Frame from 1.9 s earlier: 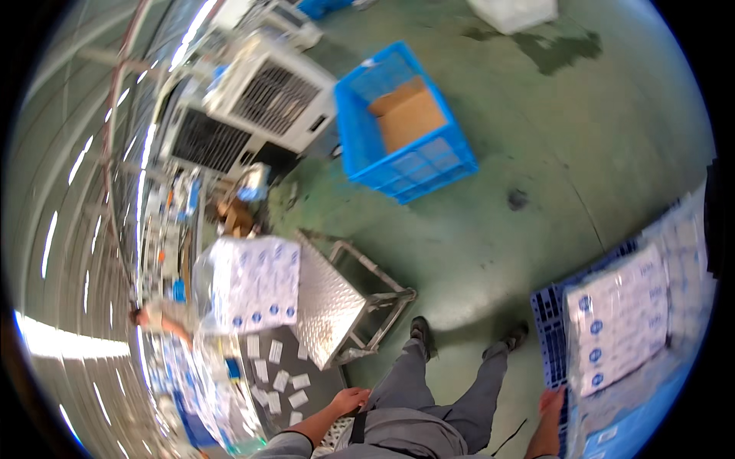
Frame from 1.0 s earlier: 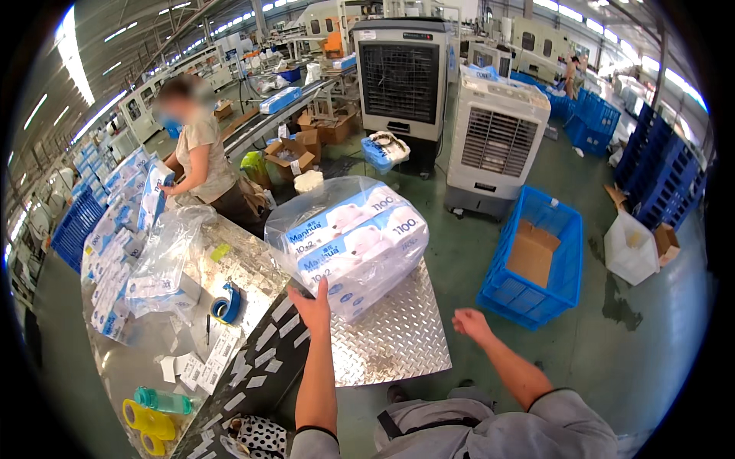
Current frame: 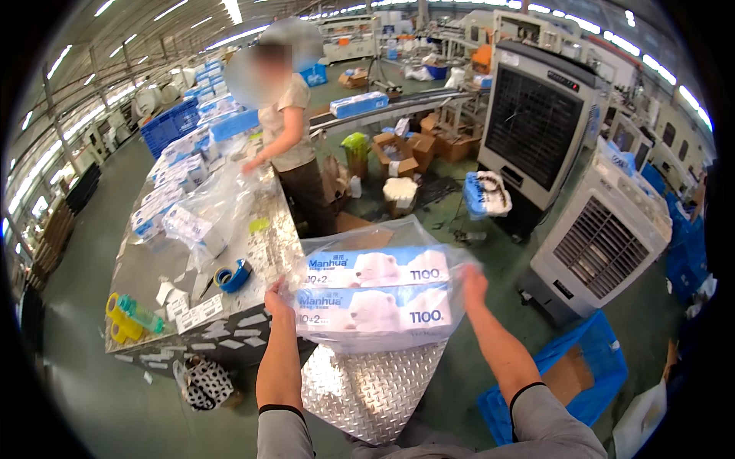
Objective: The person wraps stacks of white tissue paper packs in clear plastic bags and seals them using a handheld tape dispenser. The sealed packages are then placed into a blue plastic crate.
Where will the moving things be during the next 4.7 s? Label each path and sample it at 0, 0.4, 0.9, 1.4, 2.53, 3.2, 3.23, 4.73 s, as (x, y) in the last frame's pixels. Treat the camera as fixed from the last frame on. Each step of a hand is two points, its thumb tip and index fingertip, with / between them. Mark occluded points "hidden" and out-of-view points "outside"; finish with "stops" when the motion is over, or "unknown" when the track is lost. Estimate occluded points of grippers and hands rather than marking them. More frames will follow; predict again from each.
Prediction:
blue and white tissue packs in a clear plastic bag: (370, 291) (407, 318) (384, 381) (368, 395) (341, 390) (312, 390) (364, 379) (323, 387)
left hand: (277, 285)/(281, 277) (283, 369)/(284, 377) (251, 443)/(250, 448) (256, 440)/(240, 418) (215, 412)/(221, 422) (177, 342)/(181, 342) (168, 337)/(172, 338) (317, 413)/(316, 410)
right hand: (467, 268)/(463, 270) (494, 259)/(486, 260) (491, 299)/(475, 305) (461, 321)/(464, 296) (458, 293)/(458, 315) (520, 363)/(509, 372) (521, 363)/(508, 369) (315, 420)/(344, 399)

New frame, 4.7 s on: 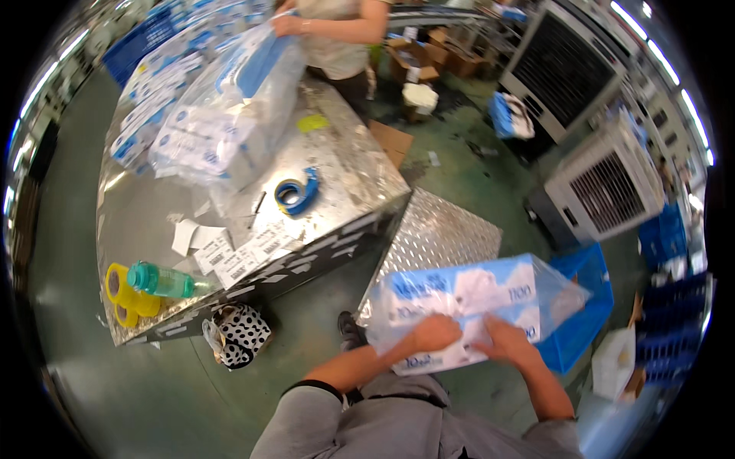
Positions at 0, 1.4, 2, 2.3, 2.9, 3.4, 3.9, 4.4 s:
blue and white tissue packs in a clear plastic bag: (462, 310) (465, 316) (468, 312) (477, 316) (480, 313) (459, 315) (467, 316) (459, 315)
blue tape dispenser with yellowish tape roll: (296, 193) (469, 249) (486, 305) (484, 311) (484, 310) (483, 291) (478, 297) (485, 305)
left hand: (450, 338)/(447, 336) (448, 335)/(446, 334) (441, 333)/(438, 326) (480, 274)/(466, 283) (483, 276)/(474, 279) (455, 258)/(444, 259) (466, 270)/(451, 259) (469, 364)/(482, 349)
right hand: (472, 343)/(485, 315) (473, 264)/(469, 257) (466, 321)/(498, 305) (463, 327)/(495, 311) (468, 330)/(499, 311) (468, 315)/(496, 293) (477, 303)/(466, 311) (490, 295)/(478, 308)

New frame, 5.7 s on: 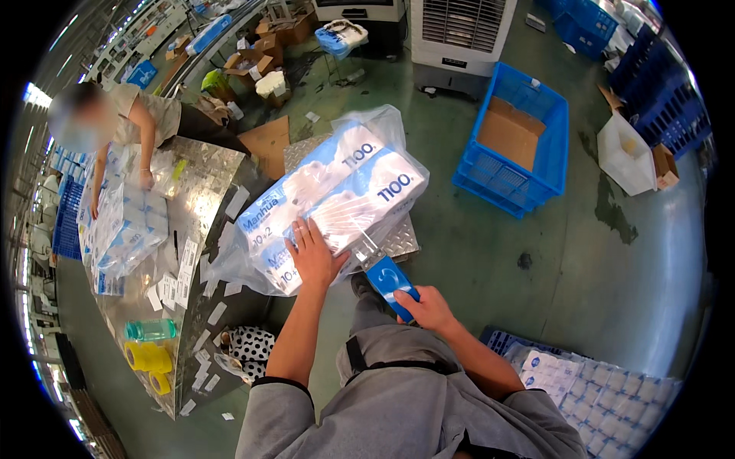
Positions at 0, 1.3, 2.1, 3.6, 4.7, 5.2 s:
blue and white tissue packs in a clear plastic bag: (330, 204) (331, 211) (335, 199) (327, 220) (331, 196) (344, 203)
blue tape dispenser with yellowish tape roll: (389, 282) (354, 203) (281, 146) (298, 206) (294, 210) (293, 214)
left hand: (346, 252)/(309, 220) (287, 291)/(269, 286) (297, 212)/(291, 209) (256, 258)/(266, 258) (307, 248)/(297, 261) (375, 130)/(365, 126)
right hand: (399, 293)/(402, 309) (359, 249)/(359, 245) (290, 159)/(287, 160) (305, 199)/(317, 194) (292, 207)/(309, 201) (289, 214)/(309, 210)

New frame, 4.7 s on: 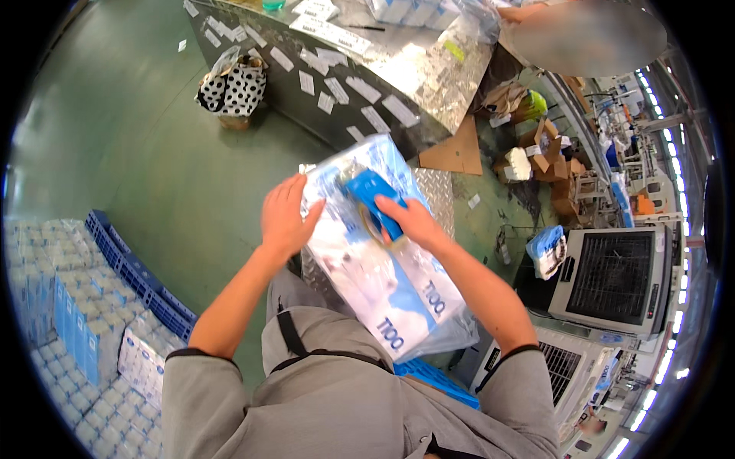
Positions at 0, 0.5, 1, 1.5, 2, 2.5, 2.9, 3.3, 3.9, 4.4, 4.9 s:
blue and white tissue packs in a clear plastic bag: (381, 247) (372, 249) (387, 273) (377, 262) (385, 274) (387, 275) (384, 262) (375, 256) (384, 253) (391, 257) (434, 283)
blue tape dispenser with yellowish tape roll: (374, 202) (370, 200) (376, 204) (373, 207) (375, 205) (377, 204) (378, 201) (376, 214) (448, 324) (452, 362) (441, 347)
left hand: (325, 206)/(314, 186) (445, 302)/(451, 292) (454, 343)/(458, 328) (475, 376)/(472, 346) (443, 323)/(456, 301) (450, 366)/(457, 351) (442, 318)/(427, 320) (407, 276)/(403, 289) (396, 276)/(396, 286) (386, 274)/(387, 286) (421, 328)/(431, 309)

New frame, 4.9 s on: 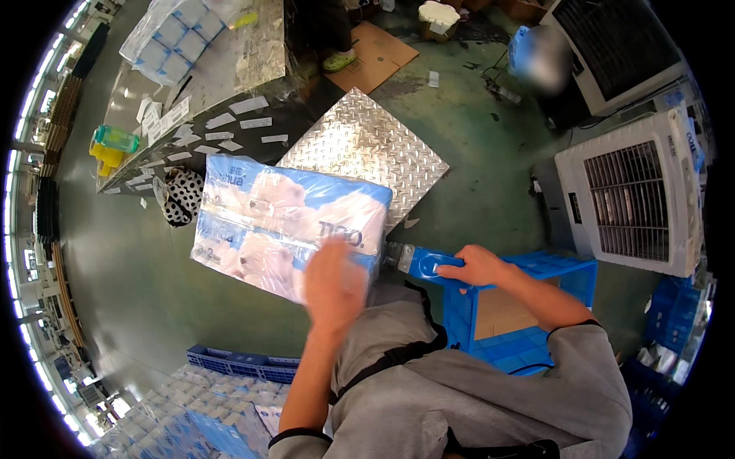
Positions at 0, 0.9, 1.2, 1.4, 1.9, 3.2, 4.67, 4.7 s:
blue tape dispenser with yellowish tape roll: (428, 264) (482, 256) (474, 317) (435, 368) (383, 380) (201, 272) (186, 289) (186, 287)
left hand: (350, 271)/(338, 247) (378, 279)/(378, 256) (398, 290)/(402, 269) (359, 282)/(359, 243) (279, 258)/(262, 225) (200, 223)/(209, 229) (147, 270)/(151, 269) (148, 272)/(151, 268)
right hand: (442, 272)/(462, 283) (441, 272)/(459, 276) (466, 315)/(481, 326) (430, 360)/(432, 377) (382, 380)/(381, 387) (181, 286)/(202, 295) (182, 301)/(186, 294) (181, 300)/(186, 293)

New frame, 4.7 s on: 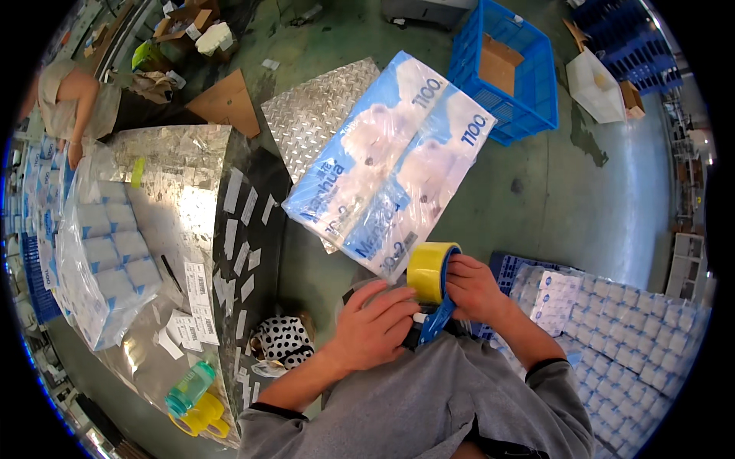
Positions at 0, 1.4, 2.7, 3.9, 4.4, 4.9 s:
blue tape dispenser with yellowish tape roll: (432, 288) (393, 308) (393, 276) (410, 260) (469, 303) (446, 275)
left hand: (403, 336)/(404, 322) (358, 297)/(371, 288) (281, 182)/(281, 200) (354, 207)/(345, 174) (355, 203)/(338, 168) (412, 250)/(399, 209)
right hand: (445, 302)/(441, 286) (409, 339)/(432, 315) (404, 298)/(423, 301) (416, 269)/(421, 285) (476, 307)/(474, 317) (444, 277)/(450, 284)

